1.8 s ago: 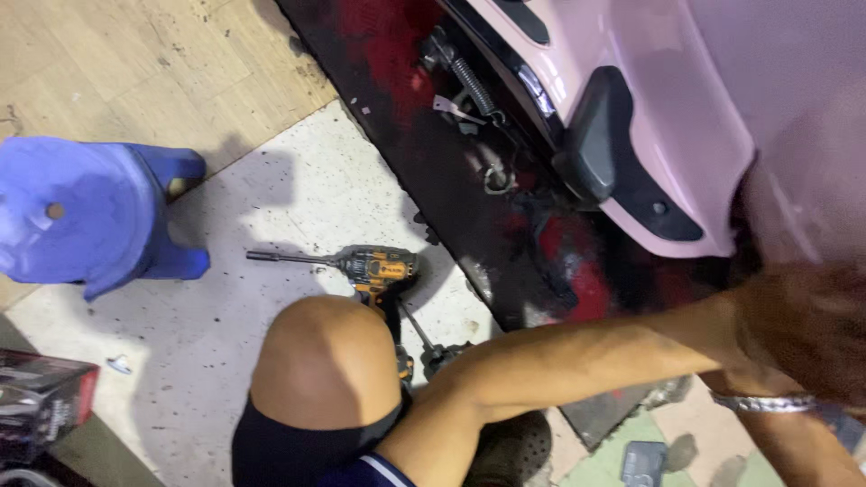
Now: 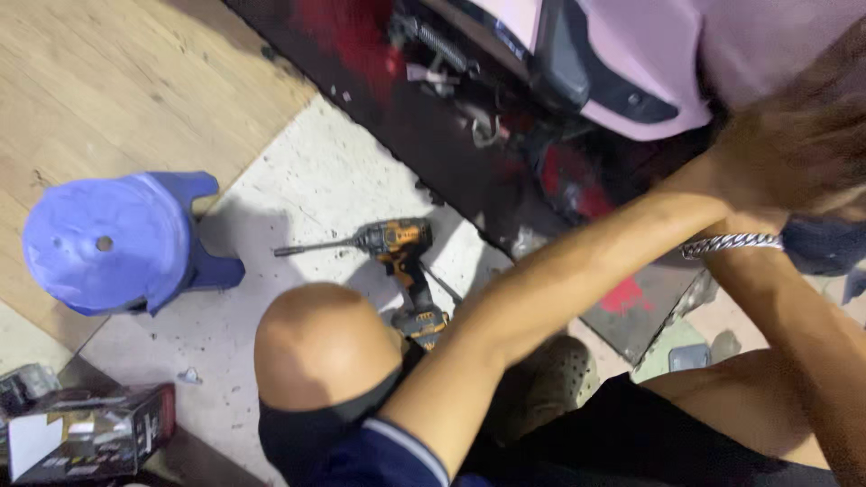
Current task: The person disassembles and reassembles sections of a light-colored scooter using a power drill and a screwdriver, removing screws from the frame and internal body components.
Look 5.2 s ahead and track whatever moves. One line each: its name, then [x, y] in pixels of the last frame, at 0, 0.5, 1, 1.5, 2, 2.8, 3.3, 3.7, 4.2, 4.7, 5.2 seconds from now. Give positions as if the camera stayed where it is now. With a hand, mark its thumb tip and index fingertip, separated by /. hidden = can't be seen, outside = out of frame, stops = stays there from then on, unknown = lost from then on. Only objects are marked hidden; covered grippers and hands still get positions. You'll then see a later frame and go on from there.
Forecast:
orange and black cordless drill: [401, 254] [401, 254] [401, 254] [401, 254] [401, 254] [401, 254] [401, 254] [398, 246] [457, 268] hidden hidden
right hand: [681, 163]/[729, 137] [679, 168]/[734, 109] [762, 176]/[816, 137] [729, 111]/[763, 118] [802, 179]/[843, 134] [777, 197]/[790, 167] outside/[686, 406] [559, 425]/[545, 372] [608, 401]/[596, 340] unknown

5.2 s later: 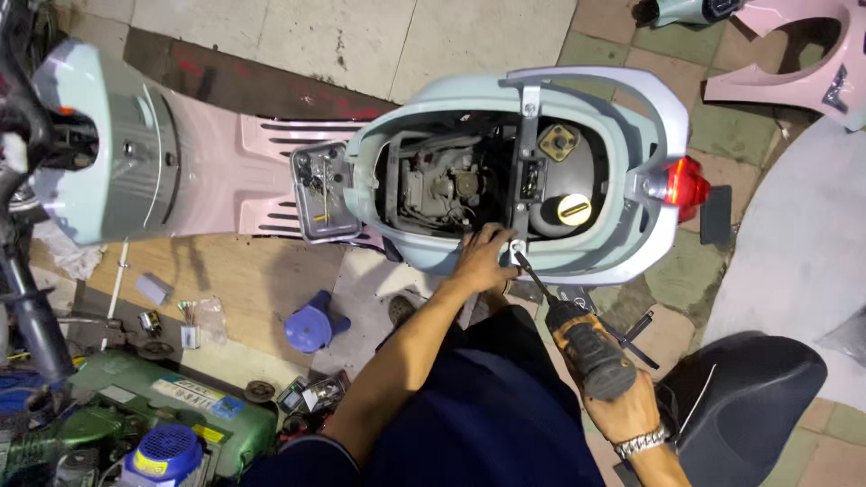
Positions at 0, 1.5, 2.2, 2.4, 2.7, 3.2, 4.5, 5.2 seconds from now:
orange and black cordless drill: [595, 358] [566, 265] [564, 254] [561, 253] [566, 255] [568, 253] [580, 51] [625, 43]
left hand: [514, 265]/[511, 228] [509, 247]/[508, 228] [509, 250]/[507, 232] [508, 248]/[508, 230] [509, 252]/[508, 232] [508, 249]/[517, 230] [500, 99]/[515, 56] [499, 95]/[514, 52]
right hand: [576, 367]/[584, 354] [579, 289]/[586, 262] [586, 274]/[582, 251] [586, 256]/[583, 249] [592, 250]/[582, 247] [598, 252]/[583, 244] [597, 66]/[595, 46] [660, 47]/[624, 33]

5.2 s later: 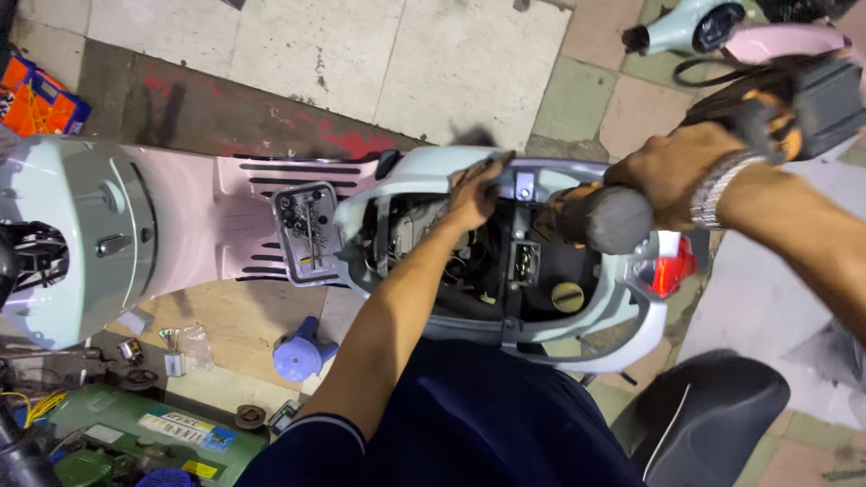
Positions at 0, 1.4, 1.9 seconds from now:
orange and black cordless drill: [625, 206] [761, 308] [764, 306]
left hand: [494, 188]/[509, 151] [658, 336]/[615, 311] [666, 335]/[614, 314]
right hand: [659, 215]/[623, 186] [773, 331]/[778, 301] [778, 332]/[772, 290]

